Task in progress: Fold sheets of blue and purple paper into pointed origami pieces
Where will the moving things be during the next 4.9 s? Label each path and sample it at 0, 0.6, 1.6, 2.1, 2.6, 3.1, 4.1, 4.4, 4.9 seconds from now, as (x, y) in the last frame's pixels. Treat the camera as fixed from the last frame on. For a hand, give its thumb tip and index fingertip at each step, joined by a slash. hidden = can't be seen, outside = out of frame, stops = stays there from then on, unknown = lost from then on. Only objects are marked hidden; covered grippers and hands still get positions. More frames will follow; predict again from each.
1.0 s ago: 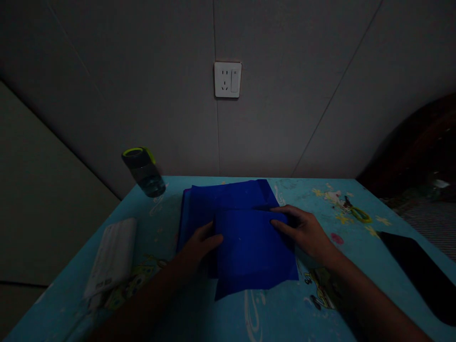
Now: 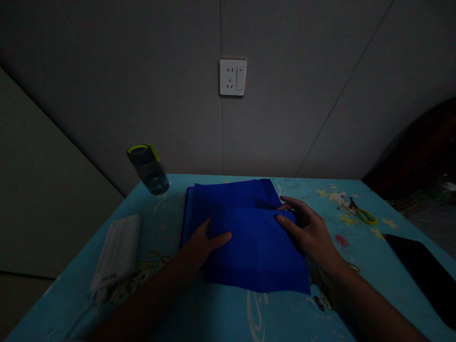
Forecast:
folded blue paper sheet: (255, 248) (250, 239) (248, 246) (243, 243) (243, 242) (246, 246) (247, 265) stops
left hand: (232, 232)/(228, 217) (223, 222)/(223, 212) (235, 245)/(242, 229) (233, 241)/(240, 231) (231, 242)/(239, 231) (230, 238)/(233, 218) (234, 250)/(239, 243) (236, 248)/(241, 245) (239, 254)/(243, 240)
right hand: (279, 217)/(280, 199) (275, 222)/(271, 212) (271, 244)/(254, 225) (256, 243)/(245, 225) (256, 242)/(246, 226) (260, 233)/(254, 220) (265, 237)/(262, 240) (269, 242)/(261, 247) (263, 241)/(255, 232)

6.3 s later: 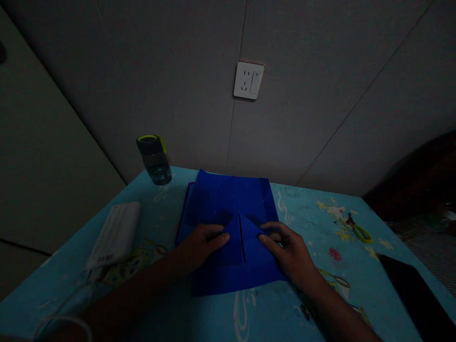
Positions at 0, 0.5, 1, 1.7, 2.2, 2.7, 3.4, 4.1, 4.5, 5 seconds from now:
folded blue paper sheet: (241, 256) (239, 243) (236, 240) (240, 243) (248, 242) (248, 236) (241, 223) (240, 238) stops
left hand: (231, 237)/(235, 240) (223, 232)/(229, 226) (220, 225)/(226, 214) (224, 239)/(228, 227) (227, 240)/(233, 239) (227, 236)/(231, 230) (212, 214)/(217, 211) (219, 252)/(223, 227) (209, 241)/(217, 223) (209, 242)/(219, 233)
right hand: (260, 238)/(261, 232) (264, 247)/(262, 235) (263, 264)/(256, 223) (267, 247)/(258, 234) (271, 226)/(270, 231) (278, 221)/(273, 227) (270, 229)/(264, 216) (265, 260)/(268, 236) (266, 250)/(268, 235) (262, 256)/(266, 232)

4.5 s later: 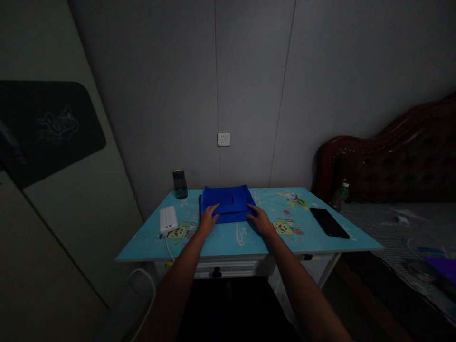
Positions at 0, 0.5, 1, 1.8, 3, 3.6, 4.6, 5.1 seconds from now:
left hand: (218, 214)/(221, 203) (218, 213)/(223, 208) (225, 222)/(224, 205) (227, 223)/(224, 203) (217, 210)/(215, 201) (222, 216)/(224, 209) (222, 214)/(222, 204) (223, 216)/(222, 214)
right hand: (248, 211)/(248, 205) (247, 216)/(247, 204) (250, 213)/(249, 202) (248, 214)/(248, 203) (248, 214)/(245, 205) (249, 213)/(245, 208) (251, 211)/(248, 209) (255, 206)/(252, 205)

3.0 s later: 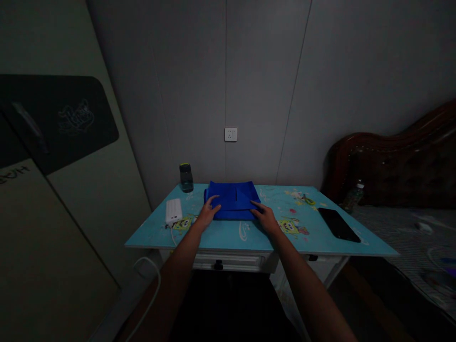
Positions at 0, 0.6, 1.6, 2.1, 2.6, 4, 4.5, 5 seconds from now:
left hand: (221, 205)/(220, 196) (226, 211)/(228, 204) (226, 210)/(226, 199) (227, 212)/(226, 209) (226, 212)/(225, 207) (224, 208)/(225, 204) (222, 208)/(225, 204) (224, 208)/(222, 200)
right hand: (252, 210)/(250, 202) (253, 210)/(249, 205) (255, 208)/(252, 206) (260, 203)/(257, 202) (261, 202)/(260, 200) (256, 207)/(256, 203) stops

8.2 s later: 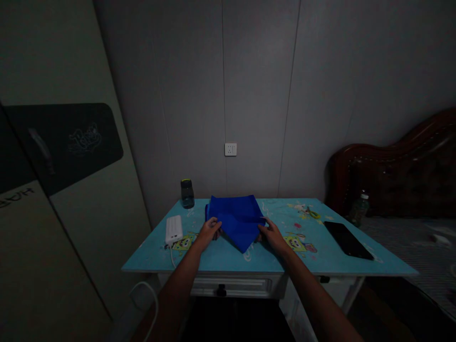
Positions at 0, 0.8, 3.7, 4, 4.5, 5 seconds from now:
folded blue paper sheet: (241, 232) (241, 236) (241, 220) stops
right hand: (258, 225)/(257, 220) (257, 226)/(255, 223) (256, 225)/(254, 226) stops

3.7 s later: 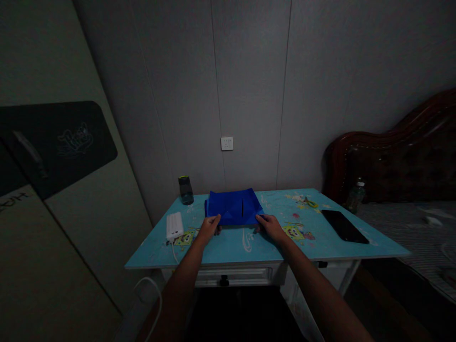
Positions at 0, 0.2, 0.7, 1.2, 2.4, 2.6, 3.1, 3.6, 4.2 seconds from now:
folded blue paper sheet: (240, 213) (241, 211) (239, 211) (240, 210) (241, 212) (240, 216) (241, 211) (239, 208) (233, 199)
right hand: (255, 216)/(253, 218) (257, 214)/(255, 220) (256, 215)/(254, 223) (257, 214)/(255, 221) (257, 214)/(254, 211) (253, 218)/(253, 210) (256, 218)/(252, 207) (247, 217)/(243, 205) (247, 208)/(242, 201)

